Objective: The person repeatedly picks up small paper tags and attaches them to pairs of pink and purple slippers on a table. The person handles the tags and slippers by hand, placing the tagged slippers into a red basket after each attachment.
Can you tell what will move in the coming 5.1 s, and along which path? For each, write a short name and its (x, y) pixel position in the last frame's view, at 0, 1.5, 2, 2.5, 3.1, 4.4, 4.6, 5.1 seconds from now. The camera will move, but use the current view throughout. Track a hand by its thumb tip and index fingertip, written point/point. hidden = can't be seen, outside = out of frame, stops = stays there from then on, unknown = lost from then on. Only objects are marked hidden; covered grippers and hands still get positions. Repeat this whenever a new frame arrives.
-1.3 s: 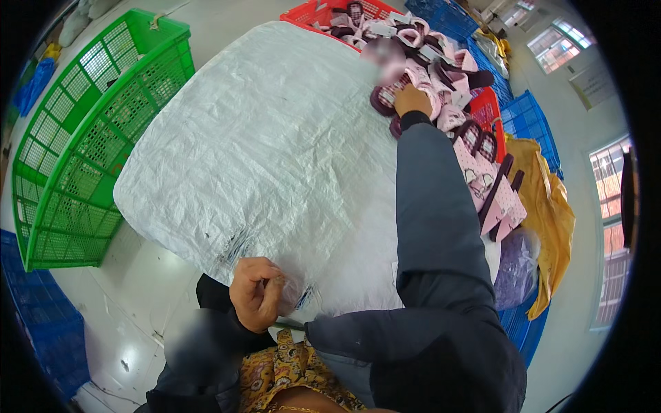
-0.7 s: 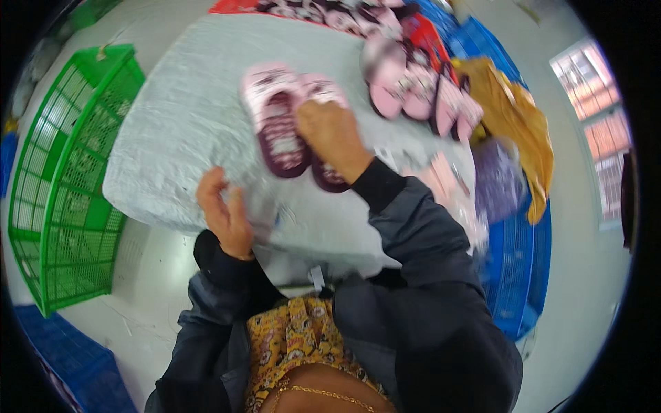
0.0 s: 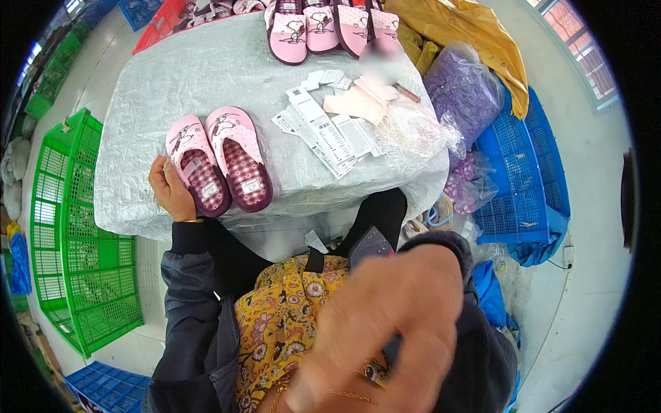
pink paper tag: hidden (315, 144) (385, 106) (408, 140) (411, 166) (351, 233) (354, 229) (365, 214)
thin plastic tag fastener: hidden hidden hidden hidden (403, 214) (363, 204) (363, 198) (366, 199)
left hand: (166, 166)/(164, 158) (304, 153)/(308, 158) (377, 103)/(376, 107) (400, 126)/(399, 129) (398, 169)/(395, 161) (359, 191)/(356, 191) (361, 194)/(357, 190) (324, 165)/(326, 143)
right hand: (405, 407)/(310, 400) (326, 159)/(328, 150) (389, 173)/(393, 163) (365, 221)/(365, 216) (406, 176)/(415, 158) (372, 208)/(376, 191) (367, 204)/(366, 192) (368, 200)/(365, 190)

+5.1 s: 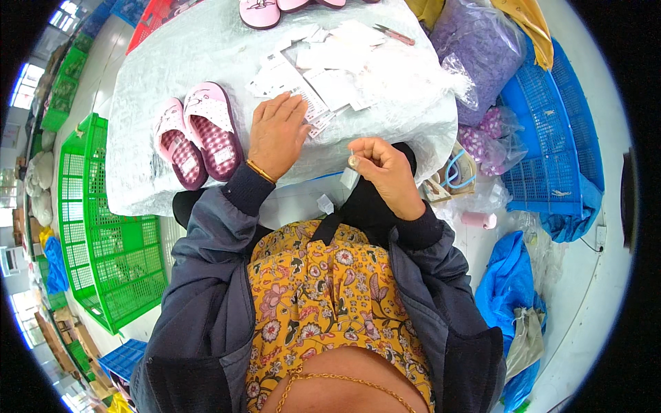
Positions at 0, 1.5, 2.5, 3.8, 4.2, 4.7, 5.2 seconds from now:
thin plastic tag fastener: (351, 160) (294, 171) (303, 167) (320, 164) (335, 161) (332, 161) (327, 164)
white printed paper tag: (308, 108) (291, 178) (294, 177) (316, 174) (327, 166) stops
white paper tag with gray text: hidden hidden hidden hidden (322, 89) (320, 90) (295, 86)
left hand: (305, 126)/(303, 103) (290, 176)/(291, 170) (287, 166)/(285, 163) (314, 101)/(304, 83) (313, 82)/(302, 74) (303, 74)/(294, 81) (277, 70)/(273, 78)
right hand: (352, 161)/(350, 150) (302, 168)/(301, 159) (306, 172)/(307, 158) (323, 167)/(323, 159) (338, 164)/(338, 156) (335, 164)/(335, 156) (329, 167)/(329, 159)

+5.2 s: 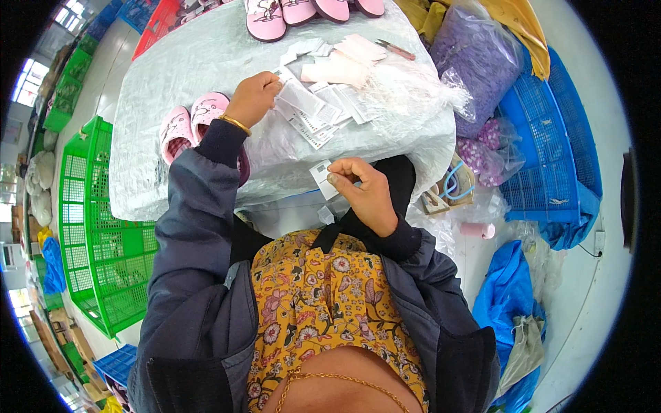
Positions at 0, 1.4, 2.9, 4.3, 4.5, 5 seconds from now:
pink paper tag: hidden hidden hidden (306, 167) (303, 190) hidden
thin plastic tag fastener: (329, 176) (308, 153) (329, 166) (308, 155) (301, 172) (290, 194)
white printed paper tag: (324, 179) (309, 177) (310, 175) (311, 182) (300, 196) (279, 207)
white paper tag with gray text: (299, 99) (301, 160) (316, 161) (305, 177) (300, 182) (286, 197)
small white paper tag: hidden hidden (248, 93) (306, 151) (303, 160) (279, 186)
left hand: (282, 83)/(279, 90) (298, 156)/(299, 151) (239, 100)/(232, 94) (302, 157)/(303, 156) (293, 167)/(289, 165) (230, 166)/(235, 152)
right hand: (331, 178)/(332, 170) (310, 158)/(316, 144) (332, 170)/(332, 162) (310, 168)/(313, 159) (312, 186)/(311, 172) (297, 200)/(301, 197)

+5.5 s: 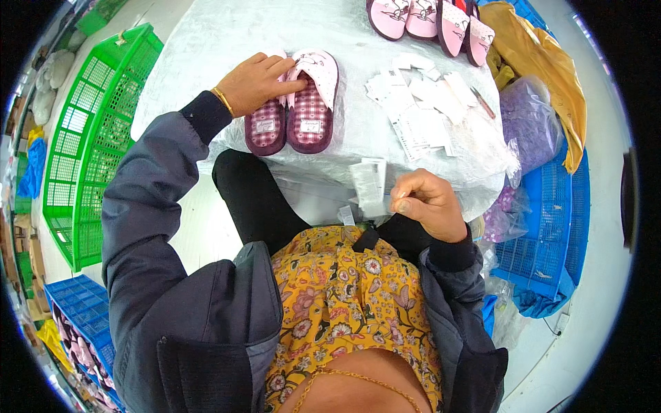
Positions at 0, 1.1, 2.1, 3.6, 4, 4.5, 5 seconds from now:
pair of pink and purple slippers: (292, 103) (333, 127) (334, 129) (326, 123) (323, 113) (322, 110) (341, 126)
pink paper tag: hidden (338, 212) (334, 209) (298, 176) (307, 182) (303, 180) (309, 185)
thin plastic tag fastener: (393, 201) (339, 127) (337, 121) (327, 120) (324, 115) (320, 109) (315, 101)
white printed paper tag: (369, 188) (355, 195) (349, 193) (353, 181) (348, 185) (342, 189) (334, 194)
left hand: (279, 85)/(299, 81) (330, 107)/(333, 106) (335, 108)/(341, 103) (306, 122)/(317, 113) (331, 124)/(339, 118) (326, 117)/(327, 112) (307, 93)/(309, 90)
right hand: (397, 204)/(397, 200) (341, 133)/(349, 121) (339, 124)/(346, 117) (329, 133)/(336, 118) (344, 127)/(347, 116) (336, 130)/(339, 114) (362, 196)/(365, 183)

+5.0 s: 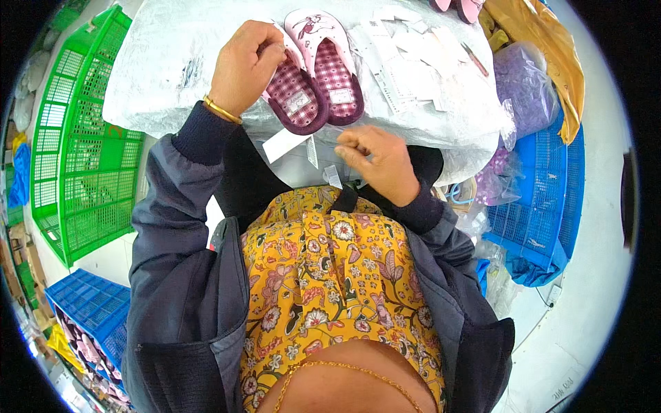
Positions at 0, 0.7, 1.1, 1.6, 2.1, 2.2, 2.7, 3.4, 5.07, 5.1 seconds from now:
pair of pink and purple slippers: (312, 74) (312, 75) (310, 71) (296, 63) stops
pink paper tag: (284, 144) (304, 151) (341, 80) (335, 77) (331, 78) (331, 78) (331, 73) (329, 64) (329, 69) (329, 71)
thin plastic tag fastener: (286, 54) (292, 56) (293, 55) (300, 44) (303, 71) (306, 75) (332, 90) (333, 94) (327, 93) (332, 100)
white printed paper tag: (312, 152) (342, 161) (368, 84) (362, 119) (360, 124) (360, 124) (356, 125) (356, 124) stops
white paper tag with gray text: hidden (337, 164) (340, 134) stops
left hand: (276, 45)/(280, 43) (284, 48)/(288, 47) (284, 51)/(286, 50) (287, 33)/(291, 34) (296, 65)/(301, 63) (298, 72)/(304, 69) (317, 89)/(324, 83) (332, 93)/(335, 83) (317, 89)/(320, 82) (309, 84)/(312, 76)
right hand: (343, 153)/(346, 139) (363, 144)/(364, 139) (372, 88)/(368, 72) (372, 102)/(368, 85) (354, 104)/(350, 93) (352, 104)/(349, 95) (345, 98)/(351, 91) (342, 98)/(347, 91) stops

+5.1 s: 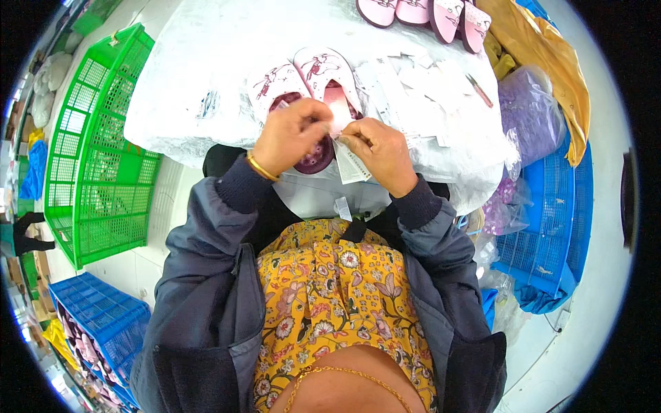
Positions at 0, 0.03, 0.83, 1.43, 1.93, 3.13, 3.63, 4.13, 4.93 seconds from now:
pair of pink and purple slippers: (307, 101) (307, 101) (307, 106) (315, 108) outside hidden hidden hidden hidden
pair of pink and purple slippers: (393, 11) (393, 11) (393, 11) (393, 11) (393, 11) outside (286, 74) (299, 83) (299, 83)
pink paper tag: (337, 108) (337, 110) (324, 98) hidden hidden hidden hidden hidden hidden
white printed paper tag: (356, 163) (357, 164) (364, 155) (380, 176) outside hidden hidden hidden hidden
left hand: (325, 128)/(329, 121) (317, 123)/(321, 115) (268, 101)/(266, 93) (234, 89)/(238, 85) (246, 97)/(244, 94) (267, 87)/(253, 69) (220, 56)/(218, 48) (235, 57)/(231, 46) (329, 100)/(328, 85)
right hand: (346, 141)/(351, 133) (348, 142)/(353, 132) (328, 115)/(326, 82) (330, 102)/(329, 85) outside outside (290, 62)/(294, 67) (404, 121)/(415, 105) (404, 80)/(407, 69)

